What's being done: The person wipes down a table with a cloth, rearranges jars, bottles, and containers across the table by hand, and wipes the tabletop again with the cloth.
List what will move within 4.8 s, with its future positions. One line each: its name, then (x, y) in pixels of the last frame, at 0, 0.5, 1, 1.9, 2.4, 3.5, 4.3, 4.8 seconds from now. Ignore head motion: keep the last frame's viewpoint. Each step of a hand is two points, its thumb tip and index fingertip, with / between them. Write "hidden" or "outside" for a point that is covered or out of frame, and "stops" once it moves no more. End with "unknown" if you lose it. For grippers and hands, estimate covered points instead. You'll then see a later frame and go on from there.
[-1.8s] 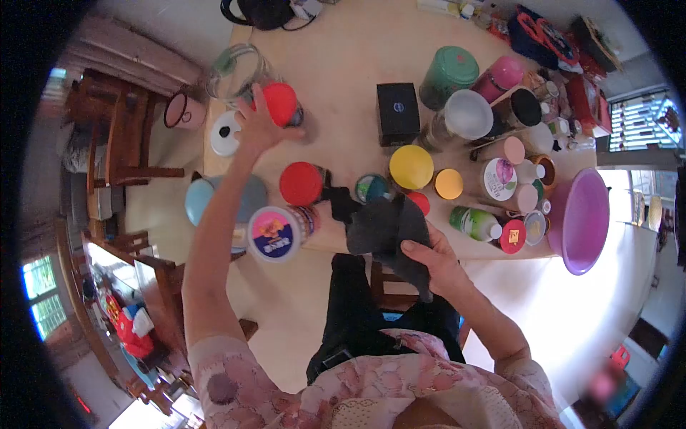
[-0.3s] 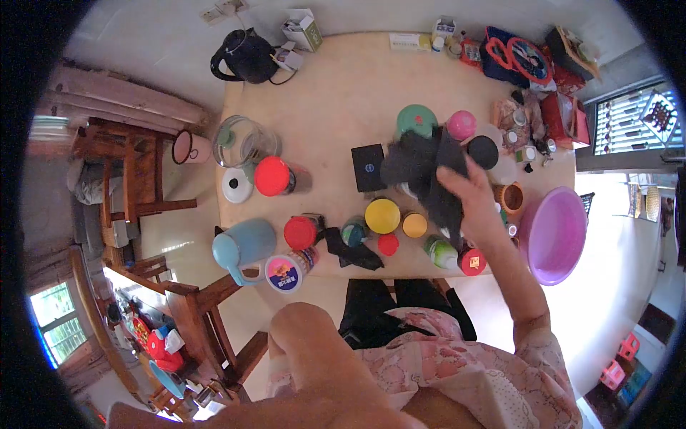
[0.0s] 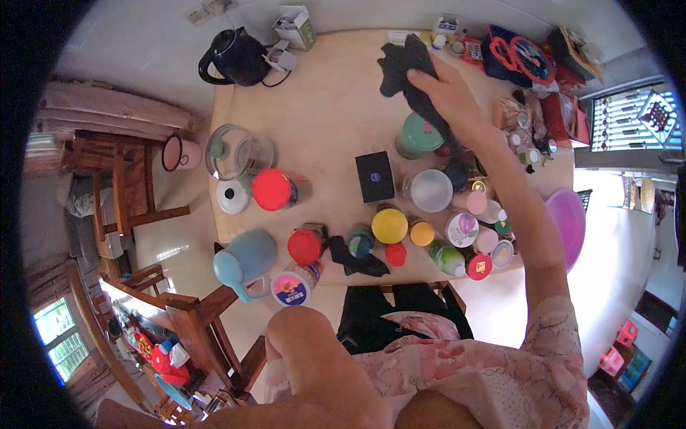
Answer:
dark grey wiping cloth: (407, 71) (358, 80) (375, 86) (362, 54) (343, 60) (360, 65) (456, 72) (410, 96)
left hand: outside (134, 270)/(124, 206) (336, 99)/(324, 92) (330, 138)/(311, 109) (328, 139)/(314, 111) (330, 143)/(314, 110) stops
right hand: (406, 73)/(401, 65) (341, 86)/(347, 68) (376, 97)/(371, 84) (344, 55)/(351, 40) (332, 70)/(329, 55) (362, 78)/(357, 68) (456, 85)/(453, 73) (411, 108)/(411, 100)

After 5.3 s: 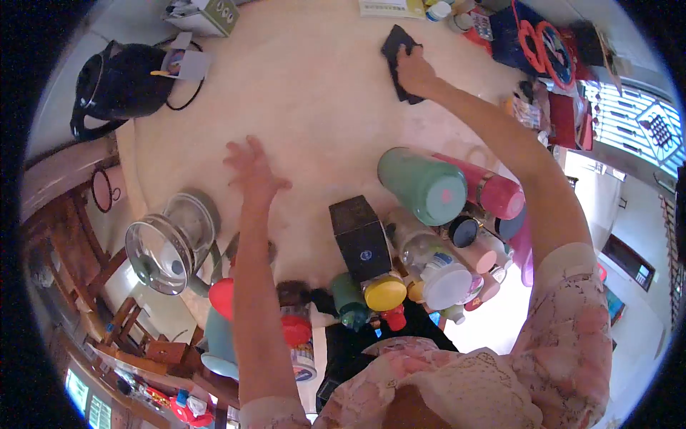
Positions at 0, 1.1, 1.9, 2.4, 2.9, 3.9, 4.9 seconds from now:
dark grey wiping cloth: (401, 62) (224, 80) (255, 52) (229, 17) (222, 93) (271, 164) (306, 218)
tall green canister: (422, 186) (422, 186) (422, 186) (422, 186) (422, 186) (422, 186) (407, 176)
green and white carton: (206, 15) (206, 15) (206, 15) (195, 20) (182, 28) stops
left hand: (284, 183)/(250, 136) (282, 184)/(244, 138) (275, 171)/(261, 159) (273, 169)/(258, 161) (277, 170)/(263, 158) (273, 198)/(258, 181) (303, 239)/(298, 215)
right hand: (393, 69)/(399, 46) (233, 94)/(222, 83) (265, 67)/(263, 51) (213, 20)/outside (228, 112)/(220, 99) (287, 194)/(273, 175) (432, 231)/(415, 184)

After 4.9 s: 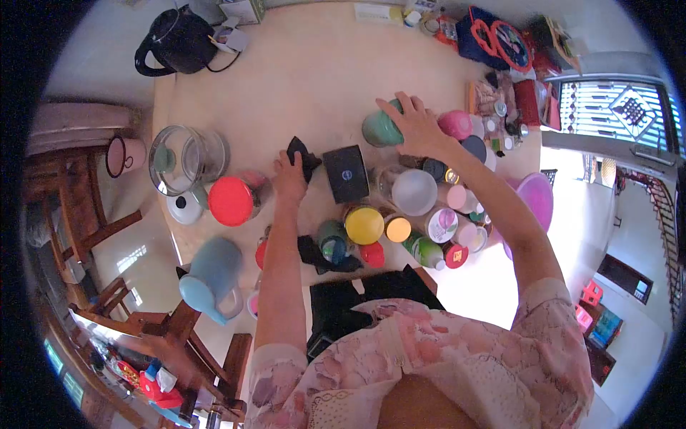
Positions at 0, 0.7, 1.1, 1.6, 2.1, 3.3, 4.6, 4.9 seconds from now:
tall green canister: (384, 127) (303, 9) (290, 7) (277, 9) (284, 3) stops
large round jar with red lid: (237, 198) (237, 198) (237, 198) (237, 198) (237, 198) (324, 12) (321, 6) (321, 6)
bright pink thermos: (453, 125) (453, 125) (453, 125) (453, 125) (453, 125) (453, 125) (453, 125) (428, 123)
right hand: (399, 150)/(380, 103) (303, 5)/outside (284, 5)/outside (269, 3)/outside (223, 88)/(209, 63) (315, 13)/outside (417, 115)/(408, 83) (445, 144)/(437, 105)

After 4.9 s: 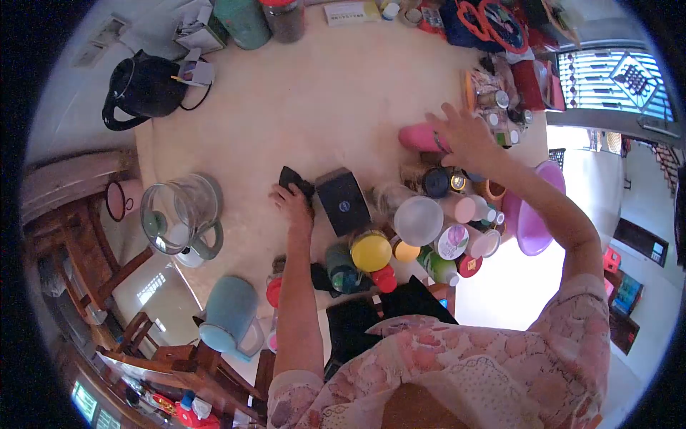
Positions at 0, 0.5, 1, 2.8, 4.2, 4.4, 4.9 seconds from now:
bright pink thermos: (424, 137) (373, 69) (317, 20) stops
tall clear jar with black lid: (463, 164) (463, 164) (463, 164) (463, 164) (396, 21) outside (350, 2)
right hand: (447, 159)/(432, 115) (394, 67)/(377, 47) (314, 8)/(305, 1) unknown

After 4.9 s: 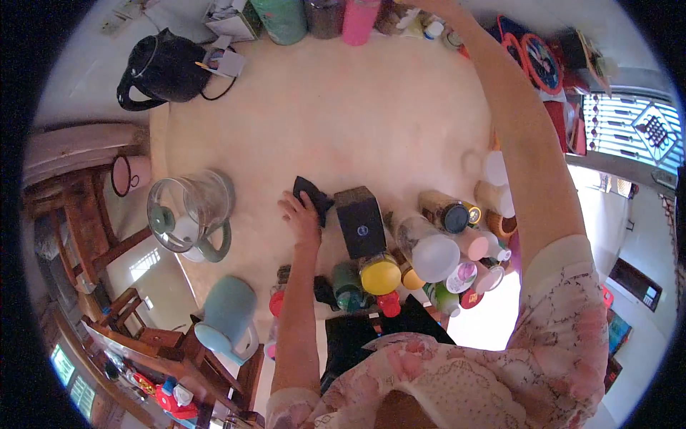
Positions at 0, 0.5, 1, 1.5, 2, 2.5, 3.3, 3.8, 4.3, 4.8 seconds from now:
tall clear jar with black lid: (397, 15) (399, 10) (402, 4) outside stops
clear bottle with wide white cap: (427, 249) (427, 249) (422, 237) (319, 49) (265, 57) (267, 53) stops
pale pink bottle: (487, 279) (487, 279) (487, 279) (487, 279) (487, 279) (487, 279) (487, 279) (482, 284) (476, 271) (516, 304)
left hand: (305, 212)/(299, 191) (306, 216)/(301, 192) (310, 224)/(299, 191) (305, 212)/(300, 191) (308, 215)/(300, 193) (308, 213)/(301, 192) (327, 255)/(310, 232) (356, 318)/(345, 299) (455, 305)/(460, 275) (464, 299)/(467, 265)
right hand: (400, 2)/outside (430, 239)/(418, 197) (437, 269)/(427, 226) (315, 76)/(309, 21) (256, 75)/(260, 32) (262, 80)/(278, 41) (522, 267)/(525, 255) (480, 304)/(495, 285) (473, 292)/(489, 273) (524, 326)/(547, 307)

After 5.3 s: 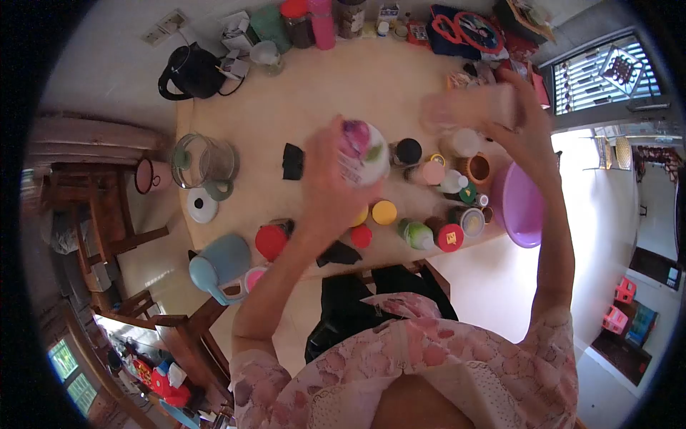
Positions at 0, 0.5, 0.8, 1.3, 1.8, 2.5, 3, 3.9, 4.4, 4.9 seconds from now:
jar with white floral lid: (358, 153) (288, 74) (294, 55) (298, 38) stops
pale pink bottle: (469, 108) (353, 30) (343, 31) (345, 27) (345, 28) hidden hidden (348, 31) stops
clear tub with pink and blue lid label: (255, 280) (255, 280) (255, 280) (255, 280) (255, 280) (255, 280) (255, 280) (259, 291) (372, 70) (376, 30)
left hand: (375, 178)/(341, 118) (303, 85)/(273, 55) (306, 63)/(277, 41) (311, 45)/(284, 30) (313, 47)/(278, 30) (292, 182)/(283, 170) (244, 217)/(239, 208) (233, 269)/(237, 270) (280, 247)/(248, 225) (291, 245)/(258, 222)
right hand: (488, 122)/(503, 74) (349, 39)/(356, 15) (338, 34)/(348, 12) (339, 29)/(352, 8) (340, 29)/(354, 8) (364, 101)/(367, 89) (334, 234)/(328, 220) (279, 301)/(248, 285) (381, 86)/(386, 27) (371, 39)/(385, 6)

